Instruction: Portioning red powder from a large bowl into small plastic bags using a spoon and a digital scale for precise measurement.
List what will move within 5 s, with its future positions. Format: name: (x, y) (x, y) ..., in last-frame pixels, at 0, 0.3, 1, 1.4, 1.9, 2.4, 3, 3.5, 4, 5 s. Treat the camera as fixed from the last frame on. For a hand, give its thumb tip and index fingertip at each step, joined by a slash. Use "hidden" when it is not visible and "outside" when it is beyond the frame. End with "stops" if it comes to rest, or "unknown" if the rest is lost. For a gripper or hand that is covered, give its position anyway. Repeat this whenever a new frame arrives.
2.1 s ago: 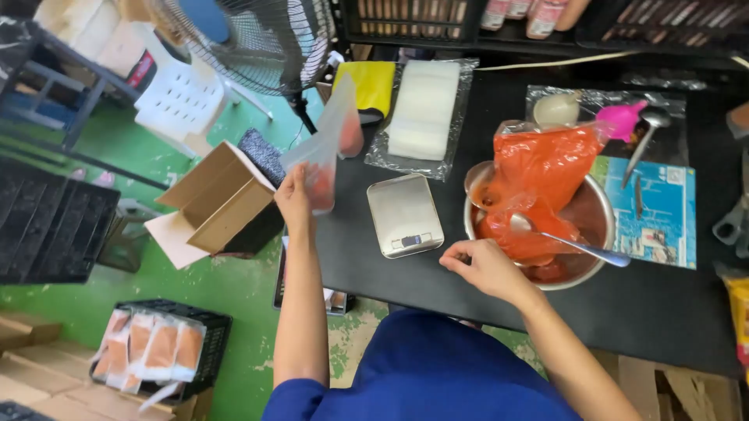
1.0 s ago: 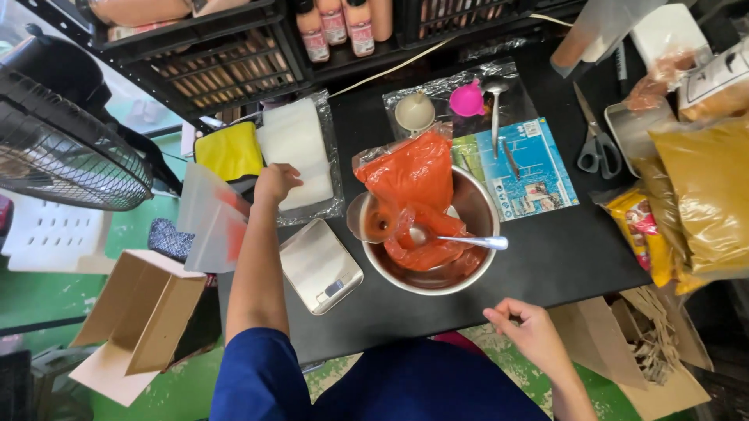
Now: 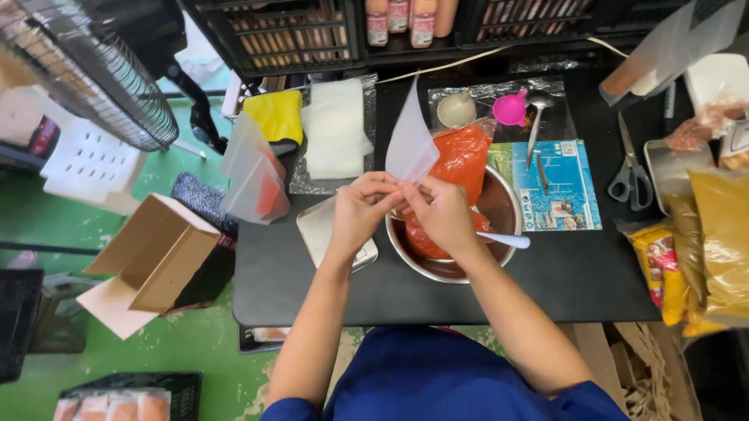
translucent zip pouch: (411, 138) (396, 170) (357, 179) (335, 179) (357, 198) (361, 201) (347, 256) (343, 260) (374, 250) (364, 269)
clear plastic funnel: (398, 198) (398, 198) (398, 198) (398, 198) (398, 198) (398, 198) (398, 198) (398, 198) (391, 224) (369, 230)
left hand: (404, 198)/(402, 188) (379, 197)/(381, 201) (334, 191)/(334, 191) (306, 194)/(271, 174) (294, 200)/(278, 190) (306, 200)/(294, 197) (389, 295)/(365, 222) (357, 261)/(332, 231) (409, 256)/(348, 201) (391, 269)/(331, 223)
right hand: (402, 185)/(399, 187) (383, 193)/(377, 194) (360, 190)/(388, 163) (367, 199)/(358, 177) (389, 229)/(393, 209) (387, 230)/(390, 209) (380, 264)/(375, 238) (413, 220)/(410, 216) (416, 246)/(417, 223) (519, 233)/(502, 234)

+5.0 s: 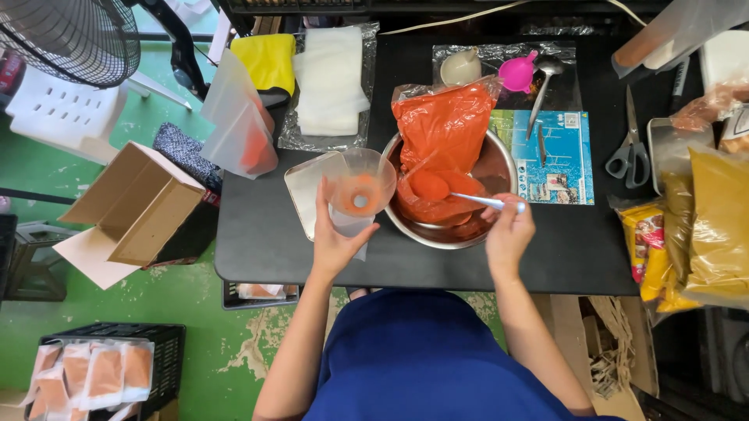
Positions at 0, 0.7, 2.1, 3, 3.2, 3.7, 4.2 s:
translucent zip pouch: (352, 225) (342, 234) (365, 233) (373, 225) (381, 232) (363, 230) (361, 230)
clear plastic funnel: (359, 185) (383, 196) (375, 196) (408, 187) (395, 196) (372, 193) (376, 193)
long metal spoon: (470, 198) (508, 190) (458, 200) (459, 203) (434, 237) (459, 202) (493, 196)
left hand: (379, 228)/(320, 175) (380, 236)/(347, 187) (386, 231)/(341, 190) (404, 228)/(369, 178) (409, 229)/(362, 182) (387, 225)/(341, 183) (384, 231)/(343, 186)
right hand: (513, 200)/(496, 200) (573, 187)/(555, 187) (506, 192)/(489, 198) (526, 212)/(498, 213) (484, 308)/(474, 291) (478, 193)/(470, 198) (550, 199)/(534, 196)

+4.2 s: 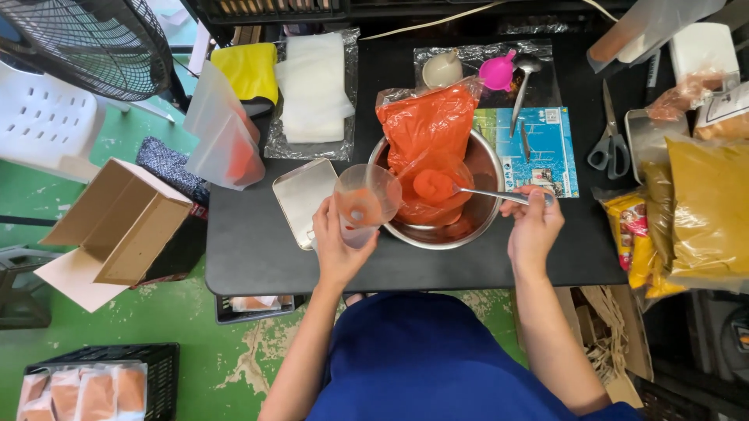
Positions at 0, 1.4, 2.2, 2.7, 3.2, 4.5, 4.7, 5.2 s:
translucent zip pouch: (353, 234) (347, 237) (366, 234) (323, 211) (290, 213) stops
clear plastic funnel: (366, 196) (354, 199) (385, 198) (337, 163) (293, 173) (272, 164) (273, 166) (284, 164)
long metal spoon: (482, 193) (446, 196) (497, 180) (442, 190) (482, 187) (495, 193) (498, 193) (471, 147)
left hand: (377, 234)/(333, 192) (376, 230)/(324, 192) (390, 234)/(352, 189) (358, 196)/(301, 163) (324, 216)/(238, 205) (286, 195)/(258, 199) (288, 199)/(262, 203) (298, 197)/(270, 198)
right hand: (538, 193)/(523, 190) (485, 188)/(469, 193) (574, 176)/(552, 179) (494, 241)/(479, 224) (522, 192)/(505, 199) (553, 196)/(539, 193) (555, 194)/(543, 195) (541, 133)/(527, 140)

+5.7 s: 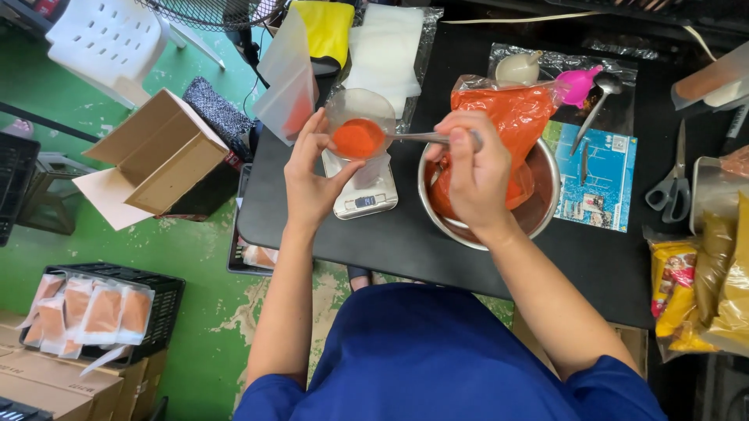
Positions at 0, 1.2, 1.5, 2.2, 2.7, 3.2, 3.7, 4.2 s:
translucent zip pouch: (365, 171) (365, 171) (365, 171) (365, 171) (365, 171) (365, 171) (341, 176) (337, 209)
clear plastic funnel: (358, 124) (359, 127) (358, 125) (353, 124) (399, 117) (443, 140) (441, 146) (441, 146)
long metal spoon: (407, 137) (424, 130) (416, 138) (460, 123) (569, 201) (516, 209) stops
left hand: (363, 162)/(332, 152) (364, 165)/(332, 156) (364, 163)/(332, 154) (361, 161)/(329, 151) (399, 164)/(366, 151) (460, 182)/(435, 153) (320, 179)/(298, 159) (341, 180)/(347, 184)
right hand: (461, 126)/(439, 130) (491, 122)/(465, 126) (482, 123)/(456, 127) (549, 120)/(529, 117) (641, 217)/(627, 215) (535, 215)/(548, 200) (328, 149)/(333, 139) (325, 171)/(329, 172)

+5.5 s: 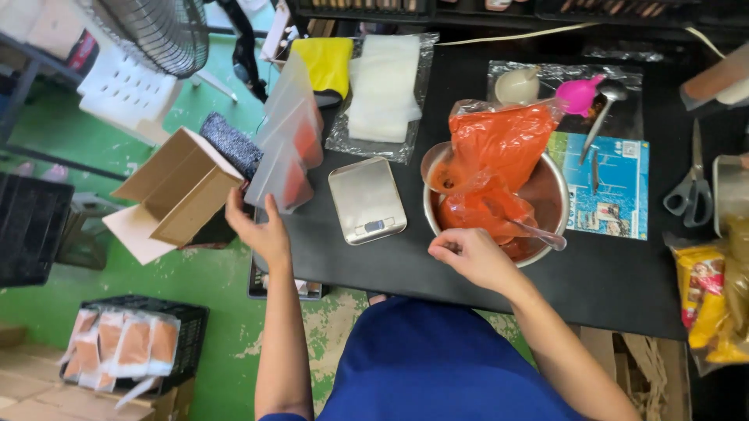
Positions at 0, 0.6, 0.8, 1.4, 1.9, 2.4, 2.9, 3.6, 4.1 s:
translucent zip pouch: (384, 89) (384, 89) (385, 86) (464, 70) (521, 129) (461, 144) (413, 147) (446, 184) (444, 186)
left hand: (270, 195)/(232, 189) (380, 133)/(377, 117) (382, 131)/(384, 119) (448, 142)/(448, 142) (503, 172)/(500, 187) (457, 158)/(459, 169) (448, 169)/(441, 176) (358, 178)/(370, 178) (354, 177)/(379, 183)
right hand: (433, 251)/(431, 253) (473, 293)/(464, 289) (480, 297)/(469, 294) (488, 197)/(499, 171) (502, 157)/(493, 181) (448, 160)/(448, 166) (439, 175)/(439, 176) (489, 213)/(490, 173) (497, 211)/(491, 173)

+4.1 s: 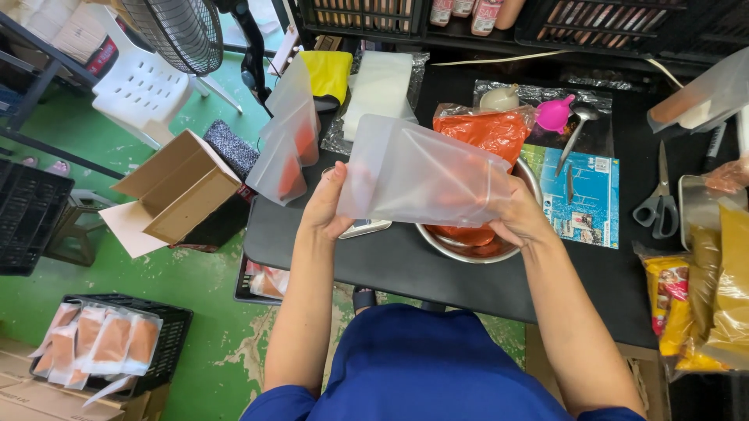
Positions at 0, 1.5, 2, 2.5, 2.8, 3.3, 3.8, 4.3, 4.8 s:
translucent zip pouch: (424, 173) (416, 176) (353, 234) (384, 200) (398, 204) (391, 213) (384, 215) (373, 215) (384, 213)
clear plastic funnel: (426, 172) (426, 172) (426, 172) (461, 153) (418, 179) (404, 180) (397, 183) (406, 188) (441, 194)
long metal spoon: (500, 228) (500, 228) (500, 228) (498, 222) (496, 218) (494, 211) (491, 217) (521, 215) (544, 193)
left hand: (342, 162)/(365, 171) (345, 162)/(350, 167) (388, 254)/(389, 199) (402, 226)/(364, 164) (425, 219)/(380, 156) (416, 221)/(370, 163) (408, 224)/(366, 168) (400, 229)/(372, 172) (423, 231)/(412, 172)
right hand: (471, 199)/(467, 166) (450, 202)/(451, 175) (404, 226)/(403, 210) (450, 186)/(445, 181) (455, 199)/(462, 171) (502, 219)/(494, 211) (533, 213)/(517, 216) (573, 218)/(557, 214) (612, 188)/(590, 187)

